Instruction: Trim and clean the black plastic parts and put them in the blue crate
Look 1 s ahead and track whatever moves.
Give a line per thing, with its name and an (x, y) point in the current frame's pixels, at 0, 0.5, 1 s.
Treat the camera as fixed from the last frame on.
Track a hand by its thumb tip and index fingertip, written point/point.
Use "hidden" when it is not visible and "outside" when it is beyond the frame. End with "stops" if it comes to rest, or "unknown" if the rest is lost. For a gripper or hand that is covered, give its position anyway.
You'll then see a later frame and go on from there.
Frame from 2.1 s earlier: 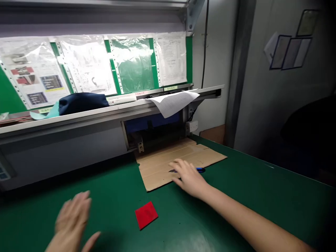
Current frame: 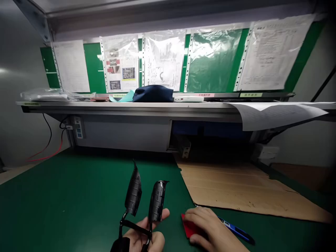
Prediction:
black plastic parts on a sprue: (139, 220) (158, 241) hidden
red square pad: (191, 225) (180, 227) (180, 231)
left hand: (148, 219)/(167, 213) (162, 236)/outside unknown
right hand: (188, 231)/(183, 220) (182, 243)/(172, 224) (185, 251)/(172, 235)

